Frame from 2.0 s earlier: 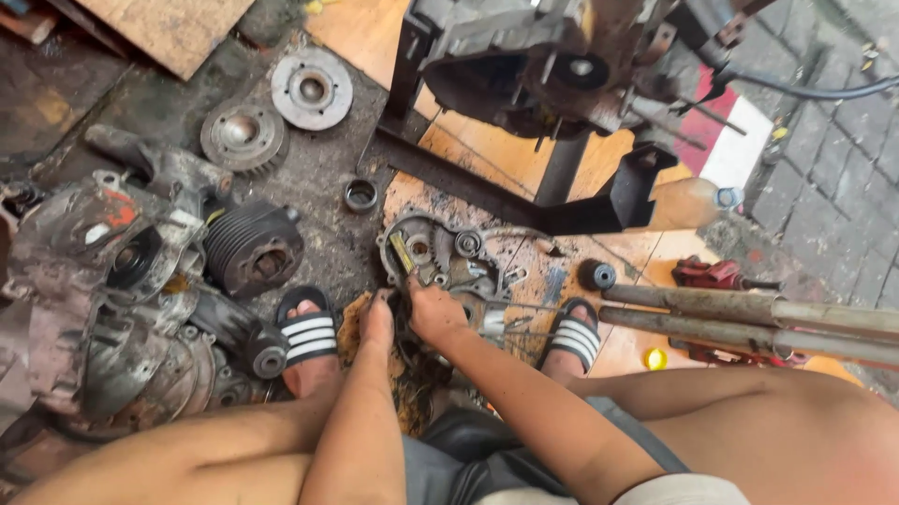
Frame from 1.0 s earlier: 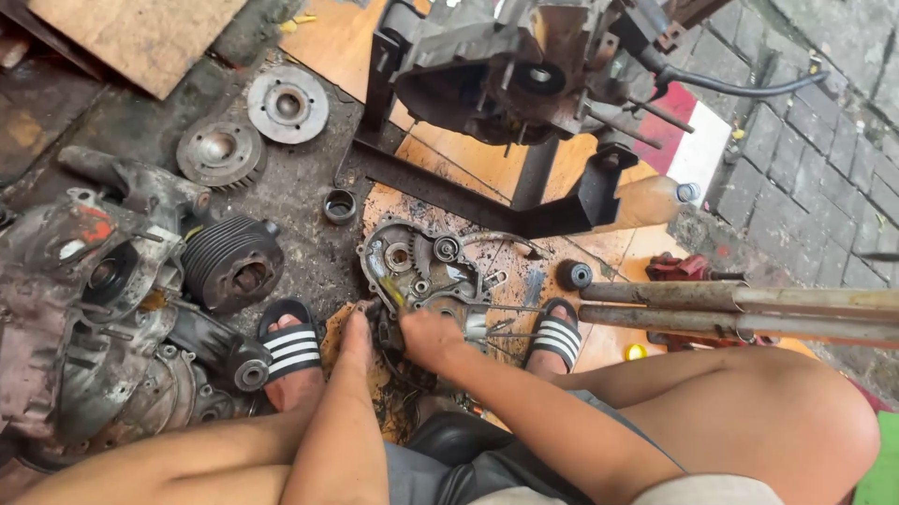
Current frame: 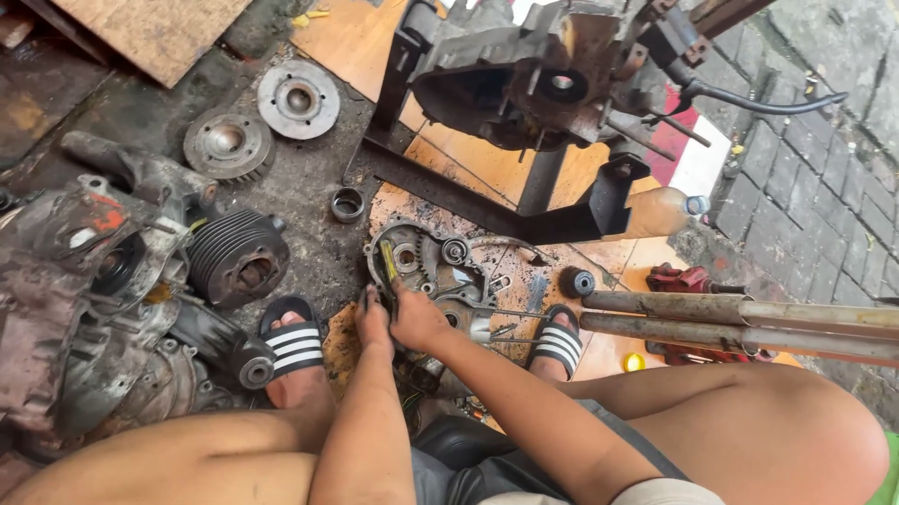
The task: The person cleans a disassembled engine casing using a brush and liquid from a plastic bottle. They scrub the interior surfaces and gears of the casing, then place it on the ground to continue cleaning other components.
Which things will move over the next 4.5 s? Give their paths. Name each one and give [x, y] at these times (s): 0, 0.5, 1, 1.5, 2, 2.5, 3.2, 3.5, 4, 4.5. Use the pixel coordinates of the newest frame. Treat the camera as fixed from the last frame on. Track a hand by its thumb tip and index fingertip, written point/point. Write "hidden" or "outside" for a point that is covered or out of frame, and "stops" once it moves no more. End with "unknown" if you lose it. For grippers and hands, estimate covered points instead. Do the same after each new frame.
small yellow scrubbing brush: [391, 265] [403, 270] [407, 306] [405, 291] [407, 311] [408, 287] [393, 281] [391, 268] [403, 303] [414, 289]
right hand: [401, 308]/[398, 282] [433, 312]/[421, 285] [419, 349]/[418, 340] [412, 330]/[420, 316] [415, 355]/[418, 346] [421, 327]/[423, 309] [413, 328]/[409, 302] [405, 316]/[407, 286] [409, 359]/[416, 329] [429, 329]/[430, 308]

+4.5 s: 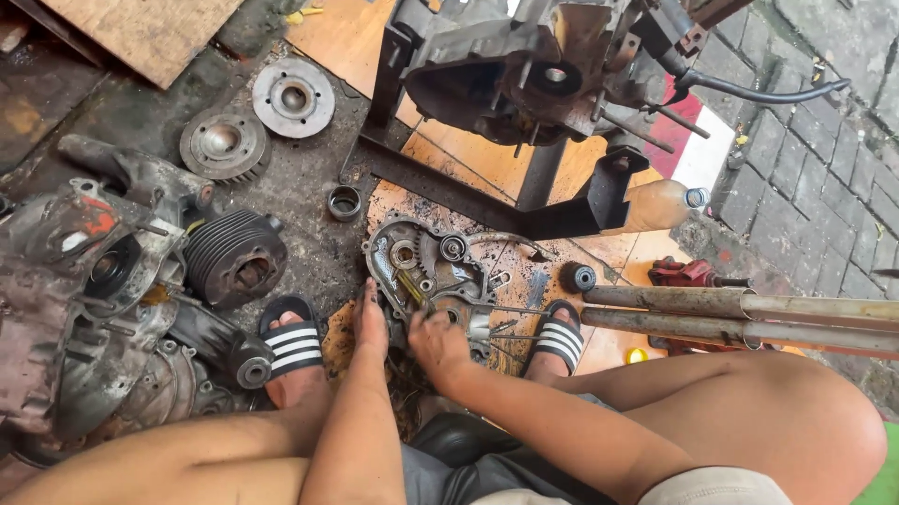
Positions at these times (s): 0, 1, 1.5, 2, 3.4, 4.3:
small yellow scrubbing brush: [413, 290] [403, 292] [387, 282] [393, 295] [402, 309] [403, 301]
right hand: [429, 329]/[429, 309] [420, 346]/[418, 304] [395, 328]/[394, 301] [411, 335]/[405, 316] [420, 354]/[413, 334] [422, 339]/[417, 322]

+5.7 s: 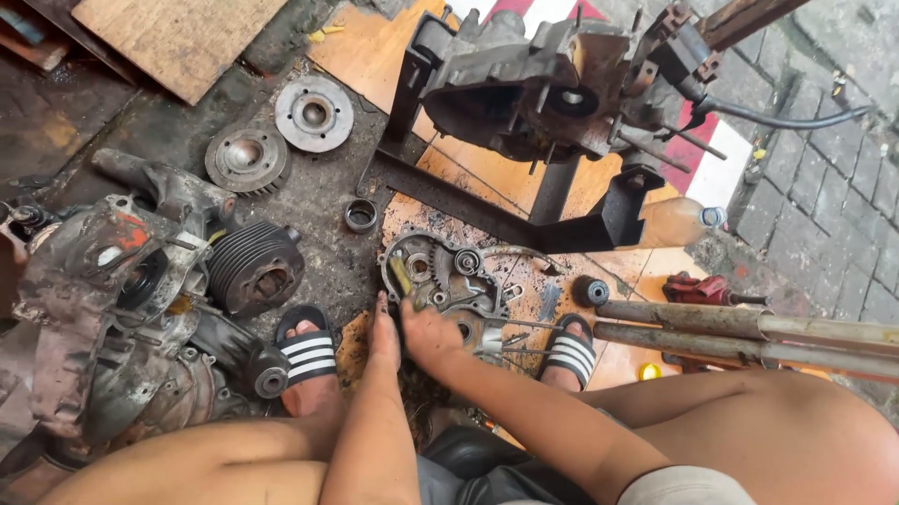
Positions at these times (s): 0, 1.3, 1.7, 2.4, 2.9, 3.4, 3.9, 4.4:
small yellow scrubbing brush: [402, 278] [413, 309] [425, 323] [428, 321] [436, 326] [458, 286] [430, 280] [408, 262]
left hand: [382, 294]/[384, 299] [386, 298]/[388, 302] [385, 296]/[392, 303] [388, 292]/[390, 295] [386, 292]/[382, 297] [403, 293]/[382, 300] [391, 293]/[381, 303] [391, 290]/[386, 299]
right hand: [415, 324]/[412, 300] [427, 358]/[422, 331] [448, 363]/[443, 340] [443, 364]/[444, 349] [483, 351]/[467, 338] [492, 313]/[484, 295] [451, 324]/[446, 305] [453, 285]/[432, 274]

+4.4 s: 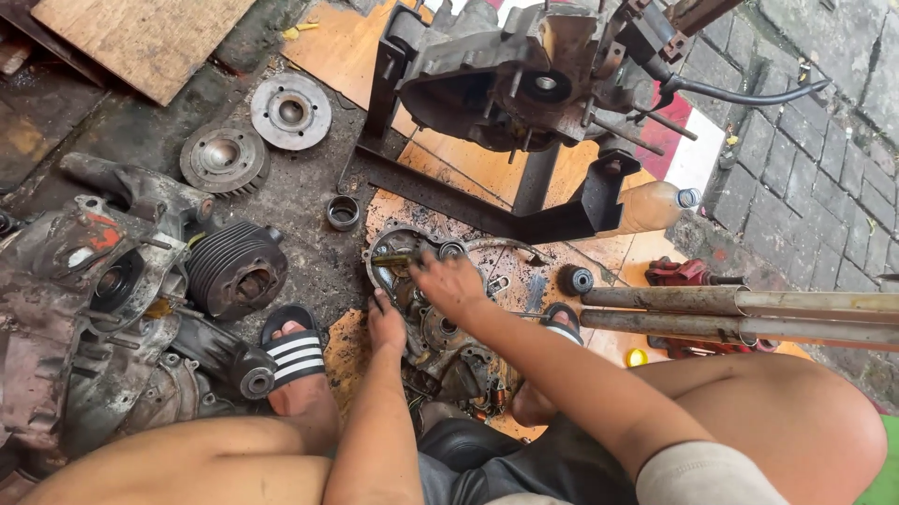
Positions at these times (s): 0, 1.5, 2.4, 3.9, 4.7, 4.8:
small yellow scrubbing brush: [395, 261] [419, 250] [403, 245] [409, 252] [389, 279] [388, 284]
right hand: [440, 282]/[419, 272] [439, 268]/[438, 265] [423, 252]/[416, 253] [408, 294]/[418, 272] [407, 320]/[402, 299] [409, 326]/[406, 303]

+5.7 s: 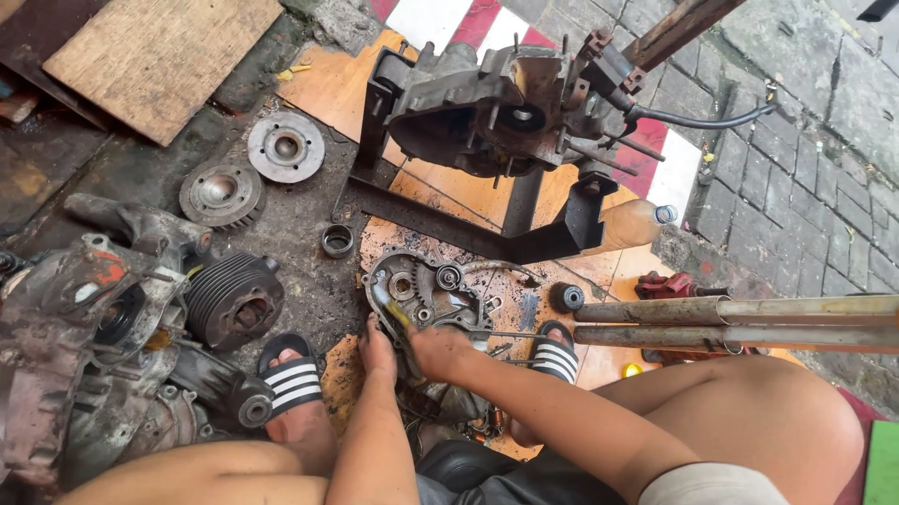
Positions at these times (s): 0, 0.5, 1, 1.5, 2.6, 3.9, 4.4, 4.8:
small yellow scrubbing brush: [400, 317] [403, 314] [404, 325] [403, 335] [396, 317] [400, 312] [403, 301] [470, 276]
right hand: [425, 349]/[418, 333] [420, 352]/[417, 326] [423, 374]/[420, 365] [424, 376]/[421, 351] [425, 350]/[415, 332] [418, 356]/[418, 332] [438, 341]/[426, 314] [497, 296]/[492, 276]

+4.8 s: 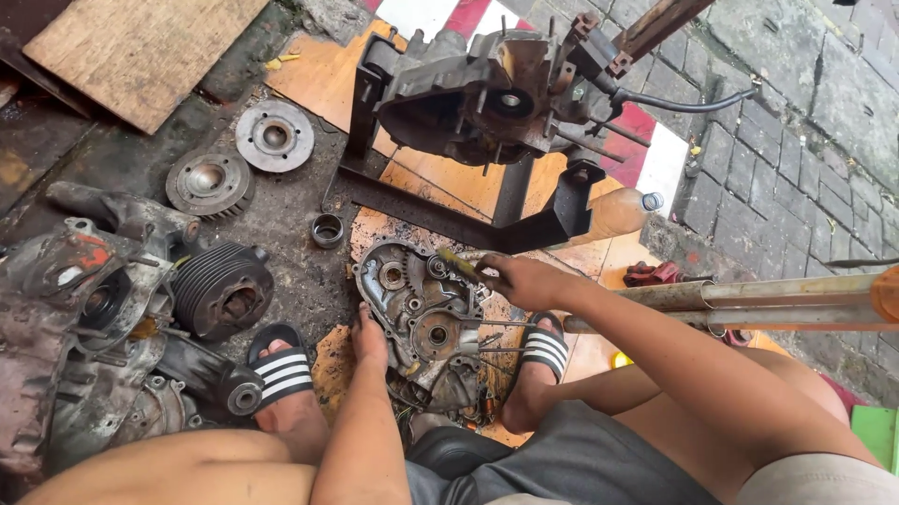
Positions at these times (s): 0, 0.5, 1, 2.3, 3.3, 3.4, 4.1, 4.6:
small yellow scrubbing brush: [459, 265] [449, 296] [453, 293] [431, 303] [414, 310] [437, 302] [423, 309] [426, 302]
right hand: [486, 284]/[481, 265] [482, 314]/[476, 312] [482, 314]/[483, 318] [475, 305]/[455, 300] [461, 312]/[460, 315] [474, 293]/[472, 294] [468, 307]/[464, 309] [466, 301]/[462, 300]

